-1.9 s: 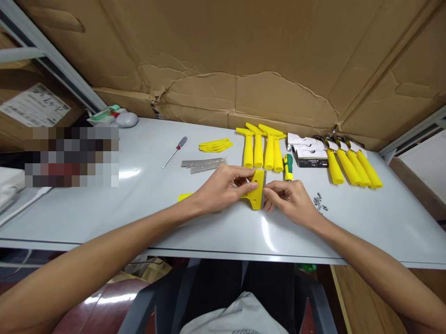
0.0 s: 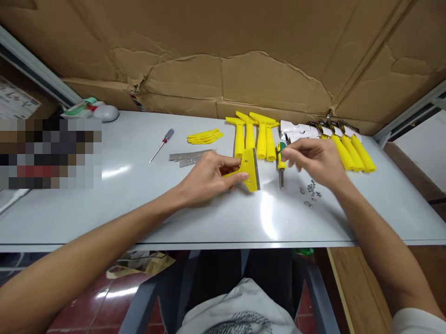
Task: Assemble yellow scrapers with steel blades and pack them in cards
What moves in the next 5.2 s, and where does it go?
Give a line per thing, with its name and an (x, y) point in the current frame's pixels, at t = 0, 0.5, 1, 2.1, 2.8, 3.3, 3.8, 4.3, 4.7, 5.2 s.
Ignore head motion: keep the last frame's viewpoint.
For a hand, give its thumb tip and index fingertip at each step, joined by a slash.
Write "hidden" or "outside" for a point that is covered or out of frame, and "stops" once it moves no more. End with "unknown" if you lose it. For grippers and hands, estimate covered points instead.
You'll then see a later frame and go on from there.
yellow scraper with steel blade: (247, 171) (246, 172) (246, 174) (258, 189) (252, 184) (248, 175) (245, 173) (249, 182) stops
small metal screw: hidden hidden hidden hidden hidden hidden hidden (288, 172) (254, 176) hidden
left hand: (252, 175)/(244, 182) (250, 181)/(241, 186) (251, 180)/(244, 183) (259, 196)/(254, 185) (254, 188)/(251, 176) (251, 181)/(246, 167) (249, 181)/(243, 167) (252, 187)/(249, 175) (256, 188)/(252, 176) (256, 185)/(255, 178)
right hand: (280, 155)/(282, 162) (312, 182)/(312, 179) (321, 183)/(320, 183) (258, 183)/(259, 178) (258, 187)/(257, 164) (258, 178)/(263, 175) (315, 180)/(317, 181) (287, 175)/(290, 174) (259, 180)/(258, 181) (251, 183)/(262, 181)

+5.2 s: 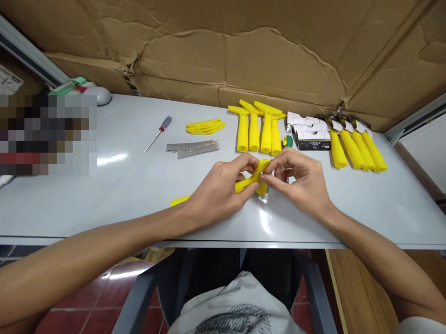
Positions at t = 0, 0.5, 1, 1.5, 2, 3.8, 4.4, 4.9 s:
yellow scraper with steel blade: (256, 178) (260, 174) (259, 175) (256, 176) (252, 167) (264, 178) stops
green and yellow screwdriver: (287, 143) (287, 143) (287, 143) (287, 143) (287, 143) (295, 143) (292, 146) (299, 149)
left hand: (260, 181)/(260, 174) (259, 182)/(258, 175) (264, 183)/(255, 178) (264, 172)/(248, 171) (261, 163)/(243, 160) (258, 182)/(256, 187) stops
right hand: (256, 180)/(268, 178) (261, 183)/(267, 168) (257, 186)/(271, 176) (263, 186)/(267, 179) (263, 181)/(265, 183) (276, 166)/(322, 102) (297, 162)/(321, 113) (303, 160)/(324, 114)

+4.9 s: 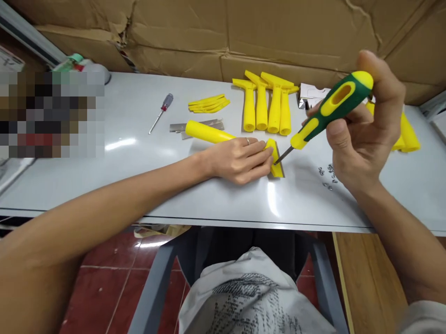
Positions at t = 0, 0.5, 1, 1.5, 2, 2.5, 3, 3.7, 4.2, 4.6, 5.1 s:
green and yellow screwdriver: (323, 117) (316, 118) (310, 116) (309, 117) (316, 121) (320, 126) (320, 124) (319, 122) (318, 124) (319, 125) (322, 127)
left hand: (270, 163)/(266, 171) (270, 163)/(266, 168) (271, 165)/(269, 162) (270, 165)/(270, 167) (270, 166)/(271, 166) (270, 166)/(270, 167) (271, 166)/(269, 164) (270, 166)/(269, 167) stops
right hand: (325, 132)/(363, 63) (323, 144)/(367, 70) (304, 146)/(346, 66) (304, 139)/(350, 73) (315, 146)/(359, 79) (332, 139)/(368, 82) (333, 134)/(371, 85) (337, 137)/(371, 81) (346, 131)/(381, 86) (347, 129)/(375, 80) (363, 117)/(371, 85)

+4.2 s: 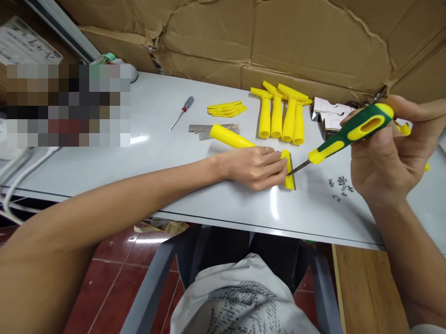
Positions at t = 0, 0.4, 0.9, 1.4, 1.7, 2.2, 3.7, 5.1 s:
yellow scraper with steel blade: (287, 170) (287, 171) (287, 170) (288, 167) (288, 173) (293, 156) (288, 162) (291, 163)
green and yellow screwdriver: (339, 140) (340, 141) (342, 143) (343, 137) (390, 127) (337, 190) (345, 138) (338, 137)
left hand: (279, 174)/(280, 175) (280, 175)/(281, 175) (279, 174)/(281, 177) (280, 173)/(280, 176) (283, 177)/(281, 177) (284, 168)/(279, 170) (275, 159)/(277, 158) (278, 161)/(286, 155)
right hand: (364, 149)/(400, 113) (366, 147)/(396, 107) (382, 138)/(390, 110) (336, 144)/(386, 100) (393, 112)/(430, 82) (302, 163)/(309, 172) (345, 123)/(346, 119) (330, 160)/(363, 101)

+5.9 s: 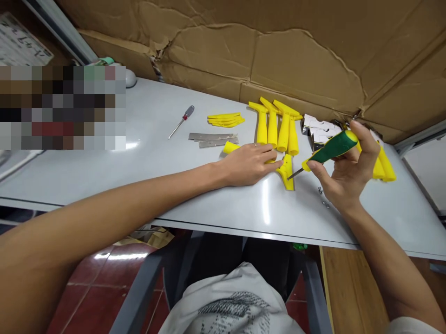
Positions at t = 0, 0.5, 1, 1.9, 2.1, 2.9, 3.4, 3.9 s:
green and yellow screwdriver: (323, 155) (331, 149) (332, 150) (329, 156) (328, 156) (328, 150) (326, 152) (327, 156)
right hand: (302, 172)/(353, 126) (329, 166)/(357, 113) (329, 168)/(349, 117) (303, 169)/(350, 130) (305, 170)/(354, 128) (319, 169)/(353, 119) (317, 169)/(348, 128) (306, 170)/(348, 135)

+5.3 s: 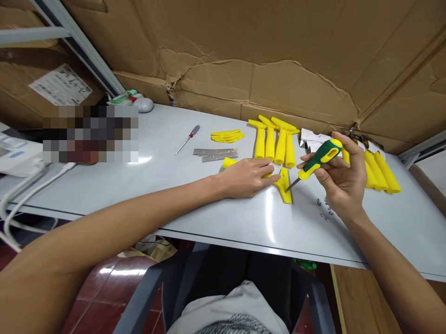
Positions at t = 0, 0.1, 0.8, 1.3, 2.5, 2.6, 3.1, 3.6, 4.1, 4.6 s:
green and yellow screwdriver: (314, 163) (315, 163) (314, 164) (312, 164) (312, 172) (314, 170) (328, 169) (311, 181) (303, 187) (303, 187)
right hand: (311, 177)/(334, 137) (311, 177)/(334, 136) (311, 178)/(334, 138) (315, 180)/(328, 140) (300, 189)/(327, 152) (300, 183)/(330, 151) (316, 181)/(362, 143) (303, 172)/(308, 161) (325, 194)/(332, 193) (321, 187)/(322, 189)

